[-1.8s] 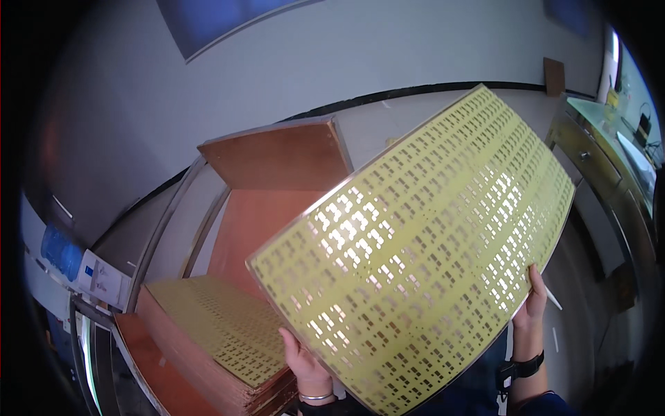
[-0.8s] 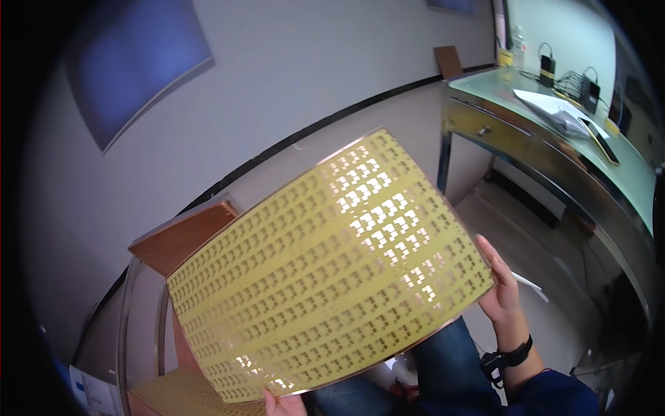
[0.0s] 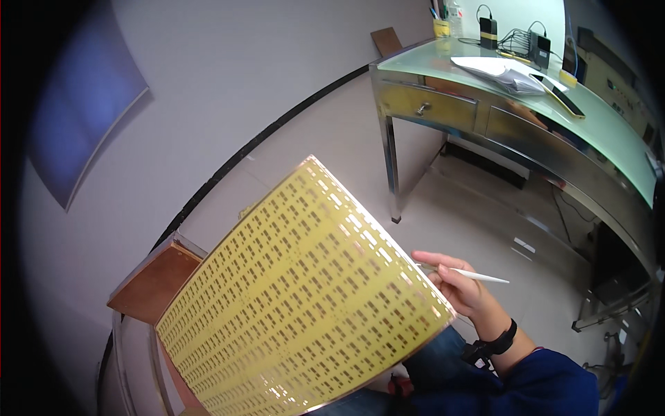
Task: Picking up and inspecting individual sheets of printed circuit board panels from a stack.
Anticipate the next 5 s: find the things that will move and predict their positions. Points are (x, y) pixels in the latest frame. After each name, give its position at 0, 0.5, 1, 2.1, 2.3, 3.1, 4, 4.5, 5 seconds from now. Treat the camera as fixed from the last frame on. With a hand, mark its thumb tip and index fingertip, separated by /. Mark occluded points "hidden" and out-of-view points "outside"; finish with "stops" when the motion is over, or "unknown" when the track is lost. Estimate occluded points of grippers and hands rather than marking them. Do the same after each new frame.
yellow circuit board panel: (296, 307) (305, 318) (295, 331) outside stops
yellow circuit board panel: hidden (288, 203) (288, 203) (288, 203) (288, 203) (357, 262) (364, 272) (356, 271) (364, 280)
white pen-shaped knife: (470, 275) (470, 303) (449, 257) (345, 406) (407, 320) (460, 288) (493, 261) (509, 258) (509, 262)
left hand: outside/(248, 401) outside/(242, 402) outside/(226, 406) outside/(430, 409) (348, 405)/(358, 390) (329, 368)/(326, 358) (332, 356)/(333, 343) (328, 379)/(326, 363) (315, 400)/(313, 379)
right hand: (442, 268)/(417, 256) (434, 314)/(433, 319) (400, 266)/(383, 271) outside (372, 320)/(358, 319) (453, 280)/(443, 263) (474, 262)/(464, 247) (487, 258)/(475, 242) (482, 262)/(456, 257)

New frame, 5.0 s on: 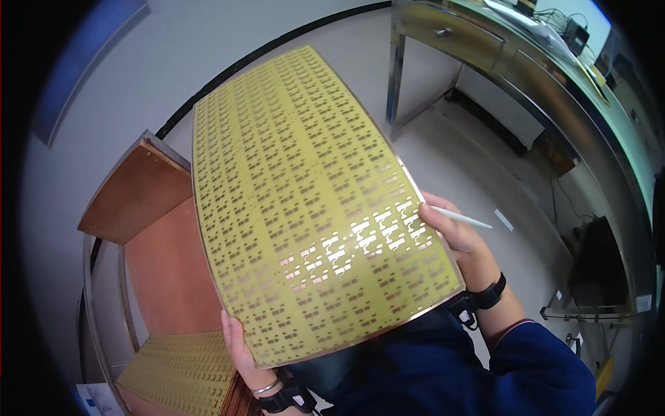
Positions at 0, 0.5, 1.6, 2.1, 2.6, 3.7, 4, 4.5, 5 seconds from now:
yellow circuit board panel: (306, 203) (305, 202) (294, 156) (361, 158) (371, 156) (353, 155) (349, 169) (384, 250) (324, 259)
white pen-shaped knife: (457, 216) (452, 225) (483, 194) (526, 208) (517, 212) (542, 211) (546, 185) (535, 176) (524, 167)
left hand: (231, 318)/(234, 296) (229, 322)/(233, 301) (254, 342)/(240, 318) (237, 333)/(241, 318) unknown
right hand: (423, 206)/(398, 194) (412, 213)/(389, 204) (447, 167)/(429, 141) (503, 176)/(491, 143) (493, 181)/(481, 151) (525, 175)/(512, 171) (519, 156)/(507, 153) (528, 144)/(516, 130) (499, 154)/(475, 142)

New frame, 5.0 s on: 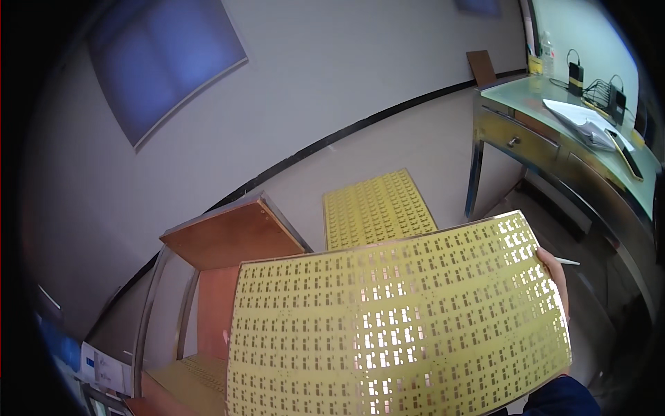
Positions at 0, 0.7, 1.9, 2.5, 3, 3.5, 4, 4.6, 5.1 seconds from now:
yellow circuit board panel: (400, 328) (344, 253) (334, 278) (346, 274) (325, 277) (368, 255) (363, 237) (371, 255) (386, 261)
white pen-shaped knife: (564, 261) (493, 289) (503, 293) (499, 296) (472, 313) (497, 281) (480, 293) (545, 274) (546, 273)
left hand: (239, 345)/(257, 327) (366, 353)/(369, 337) (286, 375)/(304, 357) (278, 377)/(292, 363) (281, 376)/(294, 373) (278, 371)/(292, 366) (367, 359)/(358, 339) (305, 372)/(304, 353) (275, 375)/(279, 359)
right hand: (545, 252)/(528, 243) (468, 263)/(460, 247) (479, 276)/(468, 268) (476, 281)/(464, 275) (446, 311)/(438, 307) (467, 273)/(454, 266) (450, 276)/(436, 263) (517, 250)/(505, 234) (527, 259)/(512, 242)

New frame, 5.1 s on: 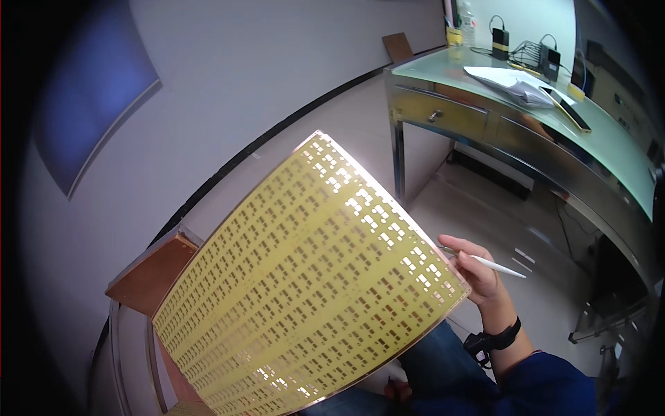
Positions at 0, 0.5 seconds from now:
right hand: (464, 254)/(442, 238) (453, 261)/(430, 249)

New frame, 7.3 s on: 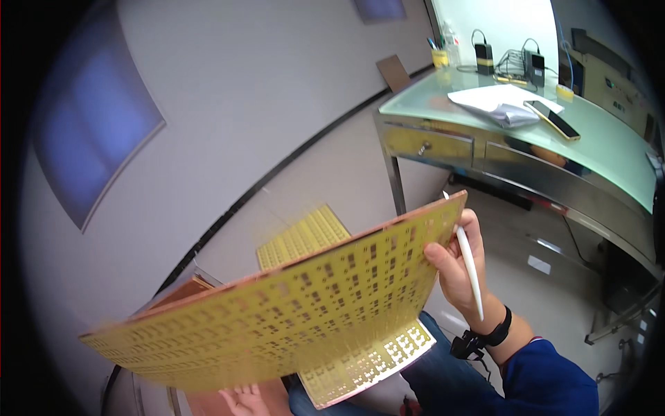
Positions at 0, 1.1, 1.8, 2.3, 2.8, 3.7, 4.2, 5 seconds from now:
yellow circuit board panel: (301, 312) (331, 362) (329, 356) stops
white pen-shaped knife: (469, 265) (446, 377) (453, 373) (454, 378) (453, 375) (460, 372) (456, 380) (460, 378)
right hand: (422, 251)/(438, 230) (445, 374)/(435, 371) (433, 367)/(434, 363) (433, 371)/(437, 368) (432, 369)/(433, 365) (434, 369)/(434, 364) (435, 373)/(437, 371) (435, 373)/(436, 370)

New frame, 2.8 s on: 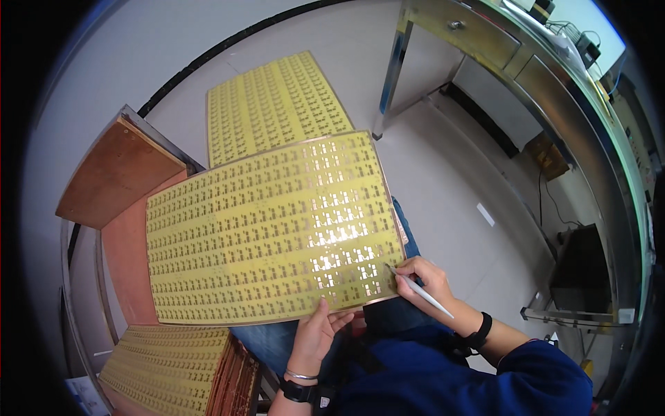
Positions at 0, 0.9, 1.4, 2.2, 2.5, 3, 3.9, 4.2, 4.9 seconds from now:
yellow circuit board panel: (272, 232) (272, 231) (273, 232) (273, 233) (273, 231) (274, 233) (258, 241) (255, 236) (280, 189)
white pen-shaped knife: (422, 293) (431, 292) (424, 301) (429, 300) (433, 288) (430, 219) (413, 183) (443, 177) (492, 195)
right hand: (398, 279)/(401, 273) (401, 278)/(403, 272) (400, 284)/(404, 283) (400, 285)/(403, 281) (404, 275)/(405, 271) (412, 202)/(409, 187) (393, 184)/(387, 175) (416, 175)/(408, 166) (467, 188)/(460, 176)

